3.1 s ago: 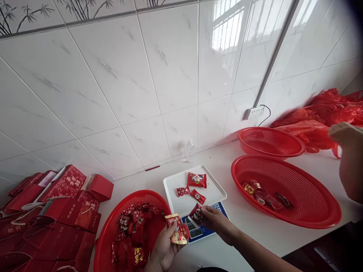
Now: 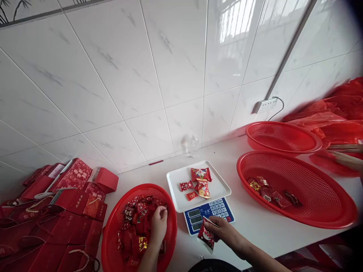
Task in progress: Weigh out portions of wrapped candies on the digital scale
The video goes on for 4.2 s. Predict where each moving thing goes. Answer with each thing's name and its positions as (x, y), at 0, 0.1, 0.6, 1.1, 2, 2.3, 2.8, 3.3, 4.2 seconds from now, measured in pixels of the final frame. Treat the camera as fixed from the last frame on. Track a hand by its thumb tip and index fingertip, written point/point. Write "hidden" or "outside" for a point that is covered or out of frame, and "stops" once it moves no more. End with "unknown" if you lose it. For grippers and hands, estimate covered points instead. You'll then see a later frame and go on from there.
red and gold snack packet: (203, 189) (203, 189) (203, 189) (203, 189) (203, 189) (203, 189) (203, 189) (203, 187) (268, 196)
red square packet with white logo: (207, 234) (208, 234) (208, 236) (207, 235) (214, 234) (207, 233) (203, 227) (189, 219) (187, 227)
red oblong candy with white print: hidden hidden hidden hidden hidden hidden (180, 227) (184, 240) (182, 245)
left hand: (170, 210)/(168, 210) (169, 212)/(166, 206) (165, 212)/(165, 211) (166, 211)/(165, 212) (155, 232)/(161, 225) (158, 231)/(163, 218) (184, 213)/(185, 208) (190, 214)/(193, 211) (187, 223)/(188, 222)
right hand: (202, 220)/(210, 231) (203, 220)/(211, 231) (203, 222)/(211, 233) (201, 222)/(209, 232) (209, 220)/(216, 231) (202, 219)/(211, 229) (202, 215)/(206, 225) (202, 199)/(196, 188) (233, 186)/(231, 178)

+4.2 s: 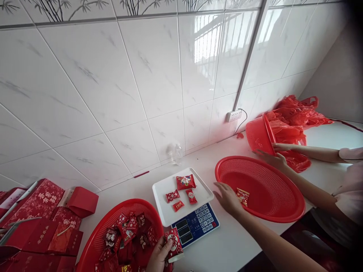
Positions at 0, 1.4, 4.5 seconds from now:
red square packet with white logo: (174, 243) (165, 254) hidden
left hand: (173, 239)/(174, 237) (164, 252)/(165, 244) unknown
right hand: (215, 191)/(212, 184) (179, 209)/(174, 206) (232, 182)/(232, 182)

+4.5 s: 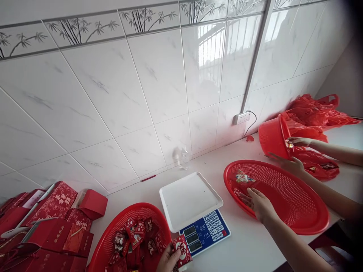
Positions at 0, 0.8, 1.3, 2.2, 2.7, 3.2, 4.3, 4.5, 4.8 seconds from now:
red oblong candy with white print: hidden (184, 258) (185, 242) (193, 202) (194, 199) stops
red packet with yellow characters: hidden hidden hidden hidden hidden hidden (174, 232) (176, 221) (179, 206)
dark red candy packet: hidden hidden hidden hidden hidden hidden (186, 252) (198, 247) (208, 244)
right hand: (243, 188)/(242, 187) (192, 200)/(192, 196) (186, 250)/(187, 249) (200, 214)/(193, 205) (205, 211)/(193, 202) (198, 219)/(191, 210) (183, 244)/(178, 236) (193, 237)/(189, 237) (204, 235)/(201, 235)

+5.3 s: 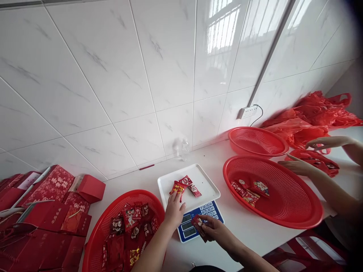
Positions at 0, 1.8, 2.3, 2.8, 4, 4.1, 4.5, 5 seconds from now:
dark red candy packet: (200, 227) (187, 198) stops
small dark red speckled candy: hidden hidden hidden hidden (178, 246) (178, 248) (189, 252) (191, 250)
left hand: (184, 203)/(181, 192) (154, 233)/(150, 232) (157, 221)/(158, 215) (161, 219)/(160, 221) (177, 238)/(172, 231) (178, 241)/(174, 233) (191, 250)/(189, 245) unknown
right hand: (198, 224)/(195, 218) (195, 236)/(193, 232) (194, 237)/(192, 231) (198, 238)/(195, 233) (189, 200)/(186, 196) (186, 219)/(182, 217) (194, 253)/(193, 249) (195, 248)/(200, 252)

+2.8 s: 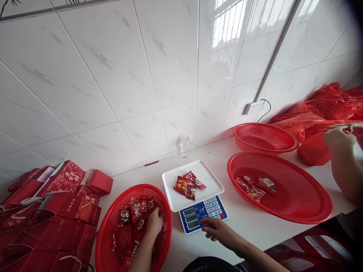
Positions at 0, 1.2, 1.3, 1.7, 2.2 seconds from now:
small dark red speckled candy: hidden (182, 236) (182, 237) (193, 241) (194, 239)
left hand: (165, 212)/(164, 213) (181, 228)/(177, 222) (182, 231)/(178, 224) (194, 239)/(192, 236) unknown
right hand: (202, 229)/(199, 225) (193, 194)/(190, 190) (190, 211)/(186, 210) (198, 242)/(196, 238) (198, 237)/(203, 241)

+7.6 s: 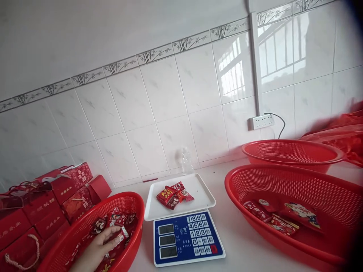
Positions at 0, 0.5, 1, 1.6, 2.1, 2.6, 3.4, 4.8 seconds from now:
dark red candy packet: (173, 202) (173, 202) (173, 202) (173, 202) (173, 202) (173, 202) (173, 202) (182, 188)
left hand: (122, 235)/(122, 228) (133, 248)/(138, 230) (130, 234)/(137, 219) (155, 218)/(152, 200) (160, 228)/(162, 208) (157, 219)/(162, 202) (178, 208)/(174, 201) (174, 193)/(177, 196)

